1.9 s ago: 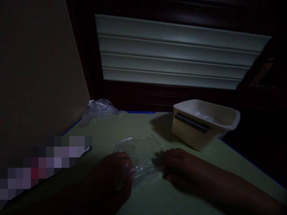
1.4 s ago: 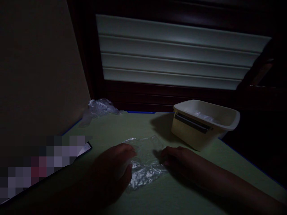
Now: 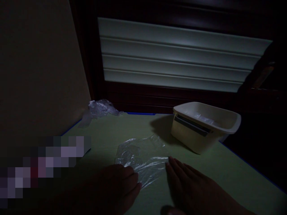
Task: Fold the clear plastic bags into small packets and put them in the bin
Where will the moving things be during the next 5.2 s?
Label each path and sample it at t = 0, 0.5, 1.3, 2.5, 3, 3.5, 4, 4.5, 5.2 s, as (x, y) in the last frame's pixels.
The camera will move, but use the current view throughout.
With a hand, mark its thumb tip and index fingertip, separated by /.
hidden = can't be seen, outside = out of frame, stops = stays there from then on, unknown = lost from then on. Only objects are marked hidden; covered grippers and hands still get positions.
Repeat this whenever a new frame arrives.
clear plastic bag: (142, 160) (144, 160) (147, 181) (149, 188) (150, 189) (150, 189) (149, 191) (149, 192) (146, 193)
left hand: (138, 186)/(139, 194) (132, 175)/(136, 178) (133, 183)/(136, 183) (125, 158)/(129, 147) (128, 159)/(128, 160) (126, 158)/(126, 160) (125, 158)/(128, 163) (120, 159)/(128, 165) (127, 168)/(131, 170)
right hand: (166, 214)/(164, 167) (159, 189)/(159, 185) (162, 163)/(157, 166) (160, 152)/(158, 155) (162, 147)/(163, 142) (159, 153)/(162, 157) (163, 155)/(162, 158) (166, 160)/(159, 166) (154, 171)/(139, 165)

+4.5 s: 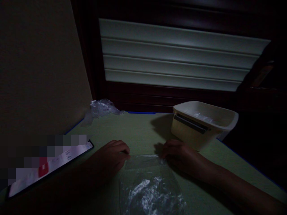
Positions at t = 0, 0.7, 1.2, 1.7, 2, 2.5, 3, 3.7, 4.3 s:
clear plastic bag: (150, 186) (148, 187) (147, 186) (150, 185) (150, 185) (149, 189) (150, 189) (148, 179) (149, 180)
left hand: (122, 156)/(130, 162) (129, 164)/(134, 166) (130, 163)/(132, 165) (130, 164)/(132, 165) (131, 163)/(132, 166) (127, 161)/(132, 165) (132, 165)/(131, 169) (130, 159)/(128, 164) (127, 157)/(132, 164)
right hand: (167, 156)/(160, 163) (155, 166)/(141, 161) (161, 187)/(150, 161) (164, 158)/(163, 163) (161, 148)/(160, 149) (164, 163)/(163, 157) (164, 165)/(166, 162) (160, 160)/(159, 148) (169, 159)/(164, 163)

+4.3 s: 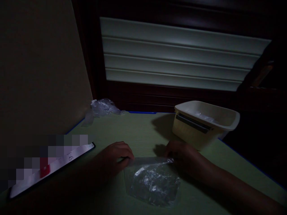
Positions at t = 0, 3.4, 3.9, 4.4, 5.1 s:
clear plastic bag: (152, 180) (153, 182) (150, 172) (148, 173) (150, 170)
left hand: (129, 157)/(134, 163) (126, 176)/(130, 178) (135, 170)/(133, 168) (132, 167)/(131, 166) (127, 169)/(132, 176)
right hand: (172, 158)/(166, 162) (164, 157)/(163, 157) (165, 150)/(165, 153) (161, 162)/(162, 162) (170, 160)/(164, 164)

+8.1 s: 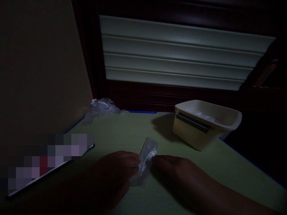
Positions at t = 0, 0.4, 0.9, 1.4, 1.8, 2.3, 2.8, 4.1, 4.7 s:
clear plastic bag: (144, 162) (145, 166) (144, 158) (142, 153) (142, 154) (142, 154) (141, 154) (141, 167) (141, 167)
left hand: (126, 181)/(144, 177) (127, 186)/(147, 187) (136, 172)/(141, 176) (141, 160)/(138, 168) (138, 161)/(135, 166) (140, 163)/(142, 166) (133, 164)/(145, 161) (135, 158)/(140, 152) (136, 161)/(133, 163)
right hand: (162, 171)/(147, 168) (156, 178)/(150, 182) (157, 174)/(150, 176) (149, 161)/(150, 161) (149, 163)/(150, 162) (155, 163)/(150, 167) (152, 167)/(142, 168) (147, 166)/(150, 173) (146, 168)/(149, 168)

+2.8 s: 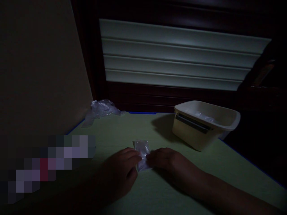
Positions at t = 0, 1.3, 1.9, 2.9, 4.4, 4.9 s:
clear plastic bag: (142, 155) (142, 168) (142, 168) (145, 167) (161, 138) (202, 117)
left hand: (135, 165)/(146, 162) (136, 160)/(141, 153) (137, 162)/(134, 164) (137, 164)/(136, 167) (134, 161)/(140, 156) (133, 163)/(142, 156)
right hand: (153, 168)/(143, 169) (148, 167)/(151, 174) (147, 169)/(150, 169) (151, 171)/(150, 165) (172, 137)/(167, 137) (200, 113)/(198, 111)

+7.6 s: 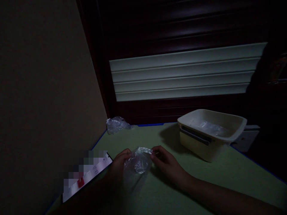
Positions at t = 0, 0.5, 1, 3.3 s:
clear plastic bag: (137, 167) (143, 154) (153, 180) (153, 182)
right hand: (150, 156)/(150, 156) (158, 155)/(160, 153) (162, 164)/(158, 154) (159, 150)/(160, 146)

